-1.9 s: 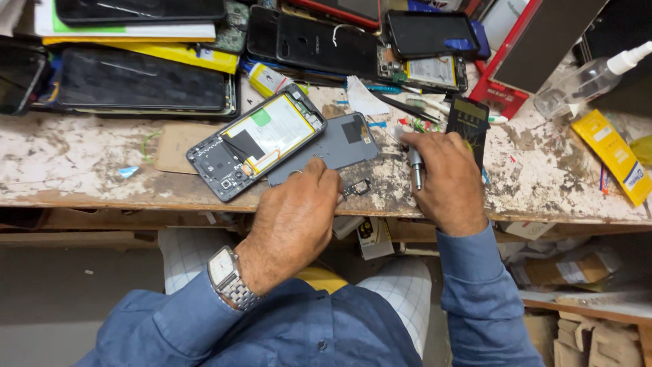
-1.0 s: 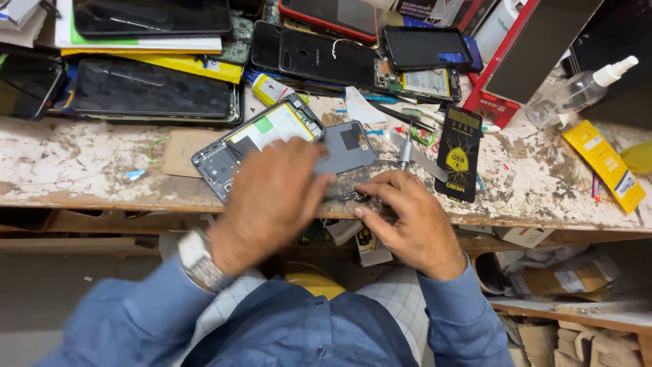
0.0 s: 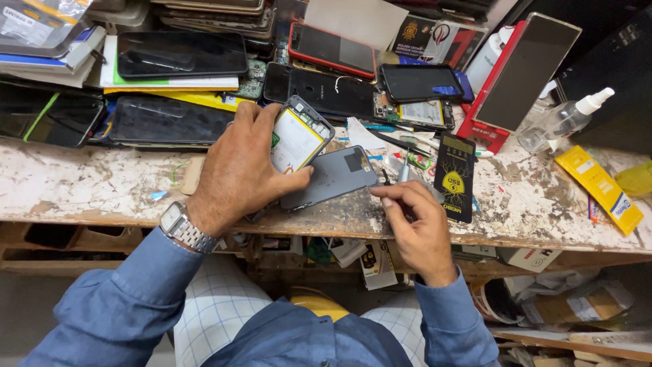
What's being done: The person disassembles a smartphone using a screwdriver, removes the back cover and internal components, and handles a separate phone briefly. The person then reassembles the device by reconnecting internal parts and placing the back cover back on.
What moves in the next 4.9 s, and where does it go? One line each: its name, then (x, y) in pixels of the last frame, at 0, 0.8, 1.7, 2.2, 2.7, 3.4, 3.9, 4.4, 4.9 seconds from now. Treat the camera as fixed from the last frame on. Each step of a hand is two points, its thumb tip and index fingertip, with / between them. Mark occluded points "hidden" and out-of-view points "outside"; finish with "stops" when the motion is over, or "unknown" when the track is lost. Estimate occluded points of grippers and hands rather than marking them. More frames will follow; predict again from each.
opened smartphone with exposed battery: (290, 148) (309, 257) (303, 292) (306, 297) (309, 298) (307, 303) (307, 301) (310, 303) (307, 295)
small black phone speaker module: (360, 214) (362, 217) (368, 208) (362, 210) (341, 243) (332, 255) (333, 255) (331, 257) (328, 246)
left hand: (305, 173)/(274, 106) (328, 262)/(280, 189) (307, 262)/(302, 233) (309, 259)/(304, 241) (311, 266)/(310, 248) (311, 269)/(308, 249) (310, 265)/(309, 239) (299, 251)/(320, 261) (292, 261)/(298, 226)
right hand: (386, 199)/(376, 191) (346, 231)/(348, 202) (369, 234)/(360, 224) (365, 236)/(355, 222) (370, 248)/(364, 236) (364, 260)/(368, 244) (357, 260)/(350, 240) (359, 252)/(355, 248) (354, 253)/(353, 234)

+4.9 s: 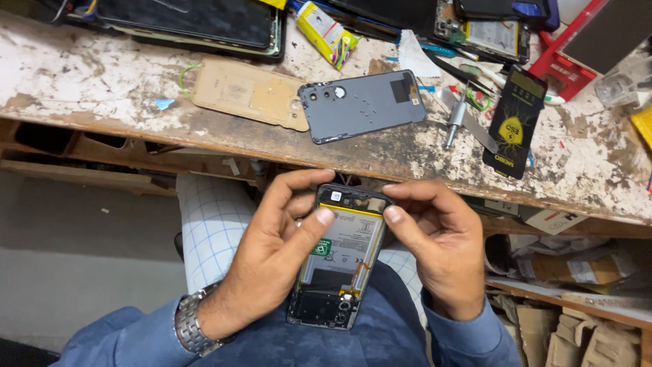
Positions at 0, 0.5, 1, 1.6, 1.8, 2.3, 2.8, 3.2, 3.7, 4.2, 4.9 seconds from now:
opened smartphone with exposed battery: (338, 257) (338, 260) (339, 259) (349, 238) (355, 218) (362, 186) (354, 151) (374, 203) outside outside outside
small black phone speaker module: (364, 201) (366, 204) (366, 208) (373, 185) (377, 160) (369, 128) (350, 79) hidden hidden hidden hidden
left hand: (324, 215)/(331, 174) (329, 224)/(333, 181) (324, 209)/(340, 208) (319, 184)/(339, 181) (313, 159)/(336, 158) (320, 160)/(349, 149) (301, 121)/(330, 121) (354, 132)/(388, 155) outside outside outside
right hand: (392, 213)/(393, 190) (378, 214)/(379, 186) (390, 208)/(377, 193) (402, 205)/(386, 194) (388, 222)/(380, 214) (405, 185)/(397, 180) (405, 193)/(394, 182) (460, 171)/(449, 163) outside outside outside

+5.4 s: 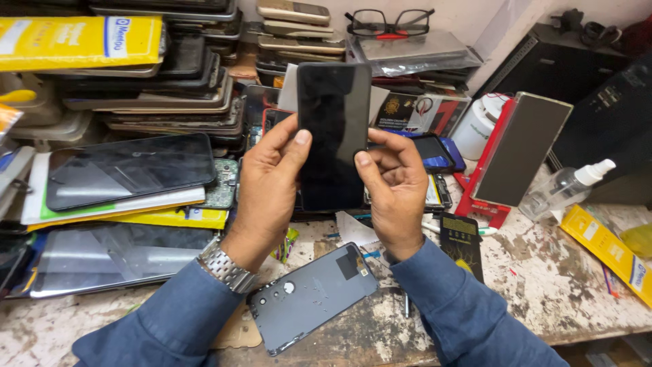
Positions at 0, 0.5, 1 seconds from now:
opened smartphone with exposed battery: (333, 137) (333, 138) (351, 141)
left hand: (307, 136)/(318, 111) (308, 138)/(315, 112) (332, 154)/(334, 118)

